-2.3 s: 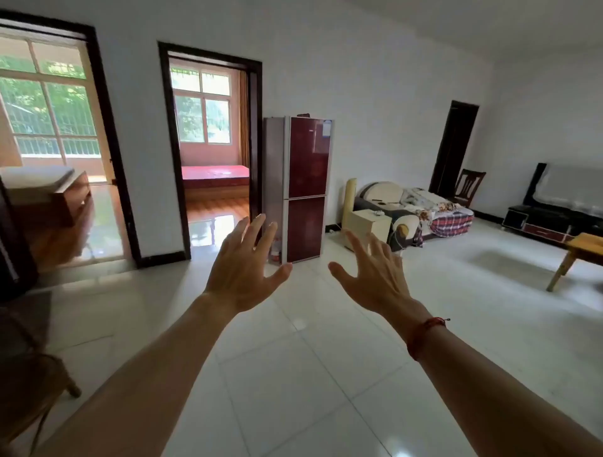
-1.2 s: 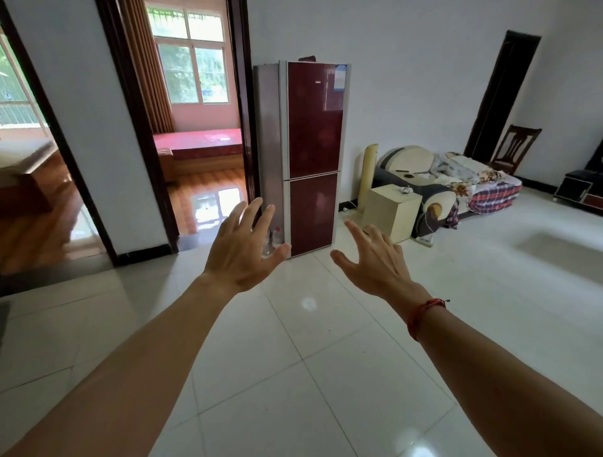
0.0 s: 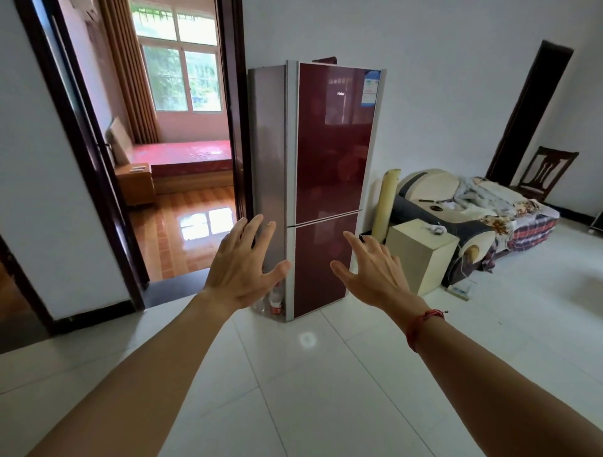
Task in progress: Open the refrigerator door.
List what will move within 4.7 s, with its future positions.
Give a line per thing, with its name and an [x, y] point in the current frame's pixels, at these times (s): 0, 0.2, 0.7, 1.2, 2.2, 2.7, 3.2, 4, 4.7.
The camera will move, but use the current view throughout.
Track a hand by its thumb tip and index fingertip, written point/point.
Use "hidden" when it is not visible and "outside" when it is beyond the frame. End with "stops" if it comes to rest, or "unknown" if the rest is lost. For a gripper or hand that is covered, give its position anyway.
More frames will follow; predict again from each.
maroon upper refrigerator door: [333, 145] [333, 145] [333, 145] [333, 145] [333, 145] [333, 145] [337, 138] [337, 137] [352, 140]
left hand: [287, 259]/[270, 227] [291, 226]/[276, 202] [294, 188]/[282, 174] [281, 175]/[273, 165] [287, 158]/[280, 146] [290, 142]/[281, 138] [289, 141]/[287, 140] [289, 141]/[287, 141] [321, 151]/[319, 148]
right hand: [332, 261]/[347, 230] [326, 231]/[337, 206] [320, 193]/[328, 175] [301, 181]/[309, 168] [300, 163]/[309, 151] [294, 162]/[309, 145] [287, 163]/[307, 145] [288, 168]/[305, 147] [311, 168]/[333, 153]

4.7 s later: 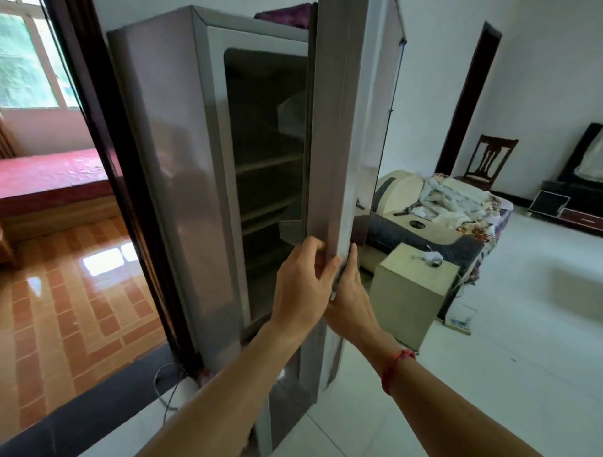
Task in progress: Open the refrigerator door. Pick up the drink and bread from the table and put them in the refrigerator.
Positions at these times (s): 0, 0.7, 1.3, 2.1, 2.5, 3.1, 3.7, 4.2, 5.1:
maroon upper refrigerator door: [356, 179] [432, 206] [459, 200] [471, 182] [472, 169] [473, 164] [486, 162] [498, 167] [498, 167]
left hand: [341, 257]/[332, 249] [436, 274]/[432, 265] [428, 250]/[424, 241] [484, 246]/[487, 227] [496, 242]/[510, 219] [501, 241]/[516, 212] [521, 232]/[527, 203] [515, 236]/[493, 207] [395, 238]/[368, 207]
right hand: [305, 285]/[353, 239] [436, 303]/[449, 273] [531, 282]/[575, 259] [573, 236]/outside [578, 216]/[598, 209] [558, 200]/[575, 198] [559, 207]/[580, 202] [549, 226]/[572, 208] [432, 240]/[449, 207]

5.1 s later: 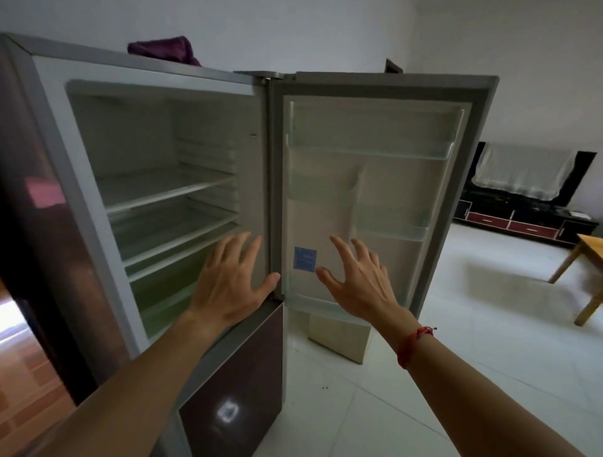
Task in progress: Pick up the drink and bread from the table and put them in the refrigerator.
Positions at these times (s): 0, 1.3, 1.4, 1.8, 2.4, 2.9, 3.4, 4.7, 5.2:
left hand: [275, 272]/[253, 240] [427, 300]/[424, 260] [459, 316]/[456, 273] outside/[591, 324] outside outside outside outside outside
right hand: [317, 267]/[332, 232] [500, 336]/[535, 304] [543, 364]/[589, 331] outside outside outside outside outside outside

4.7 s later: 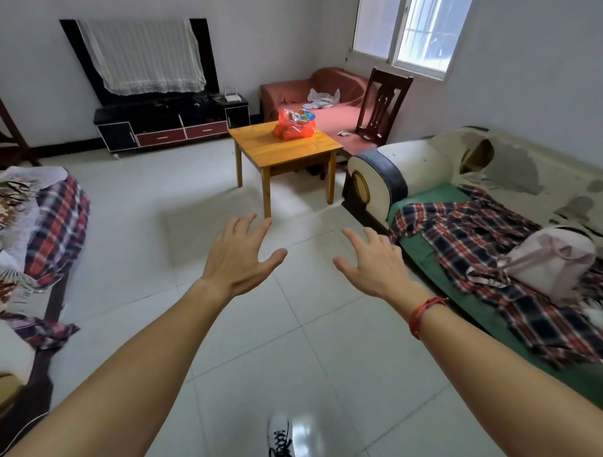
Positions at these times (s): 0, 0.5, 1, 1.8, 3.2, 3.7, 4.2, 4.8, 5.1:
left hand: [282, 248]/[266, 221] [287, 164]/[278, 152] [303, 126]/[294, 119] [305, 102]/[297, 100] [301, 85]/[293, 88] [297, 90]/[291, 90] [297, 93]/[292, 93] [289, 111]/[289, 111] [290, 117]/[288, 118]
right hand: [334, 254]/[344, 224] [318, 173]/[326, 157] [328, 141]/[333, 131] [323, 112]/[327, 105] [308, 96]/[310, 92] [306, 95]/[308, 93] [303, 97]/[306, 95] [294, 110]/[296, 108] [291, 114]/[293, 112]

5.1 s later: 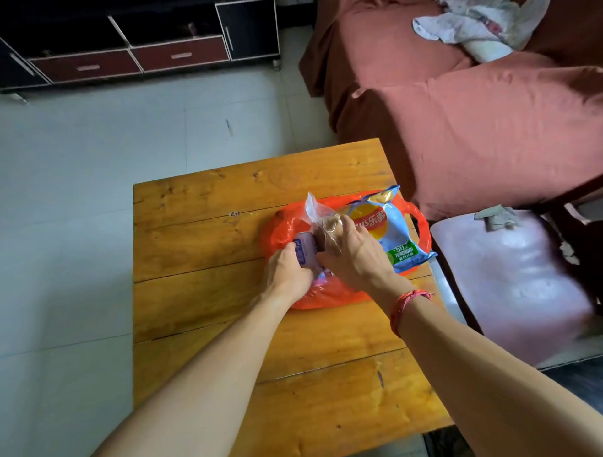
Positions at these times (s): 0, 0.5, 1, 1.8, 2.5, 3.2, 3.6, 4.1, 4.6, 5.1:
purple and blue drink can: [307, 254] [308, 251] [308, 254] [291, 216] hidden hidden hidden hidden hidden hidden
bread in a clear and white packet: [326, 229] [332, 230] [335, 232] [379, 185] hidden hidden hidden hidden hidden hidden
left hand: [315, 266]/[306, 258] [331, 261]/[305, 259] [327, 262]/[302, 255] [323, 241]/[288, 207] unknown
right hand: [318, 256]/[339, 223] [330, 255]/[350, 234] [335, 249]/[354, 235] [405, 249]/[428, 179] unknown

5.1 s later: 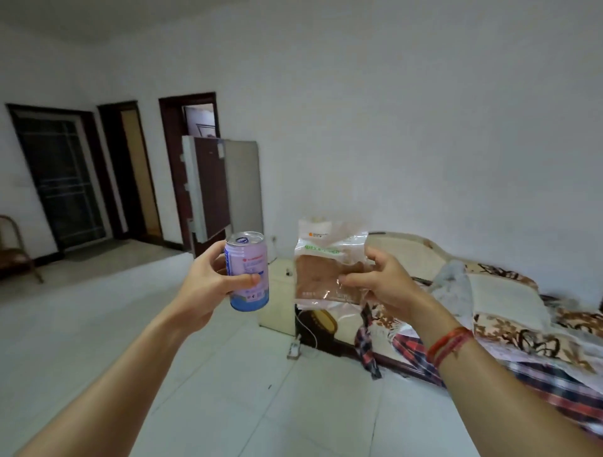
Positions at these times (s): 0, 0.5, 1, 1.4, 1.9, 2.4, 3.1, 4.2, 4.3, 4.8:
purple and blue drink can: [247, 271] [78, 291] [50, 290] [68, 271] [107, 227] [103, 221] [98, 211] [118, 194] [120, 193] [136, 186]
bread in a clear and white packet: [331, 267] [187, 269] [147, 264] [144, 250] [155, 217] [145, 212] [133, 206] [142, 193] [142, 191] [157, 186]
left hand: [258, 286]/[252, 252] [96, 300]/[85, 259] [67, 292]/[50, 258] [82, 273]/[68, 244] [117, 227]/[105, 212] [111, 221]/[102, 209] [104, 212]/[97, 203] [122, 195]/[118, 189] [123, 193]/[120, 188] [139, 187]/[137, 182]
right hand: [340, 287]/[338, 260] [200, 290]/[194, 263] [158, 281]/[157, 256] [149, 259]/[151, 242] [158, 220]/[159, 212] [148, 213]/[149, 208] [135, 207]/[137, 203] [143, 193]/[144, 189] [143, 192]/[144, 187] [157, 188]/[159, 183]

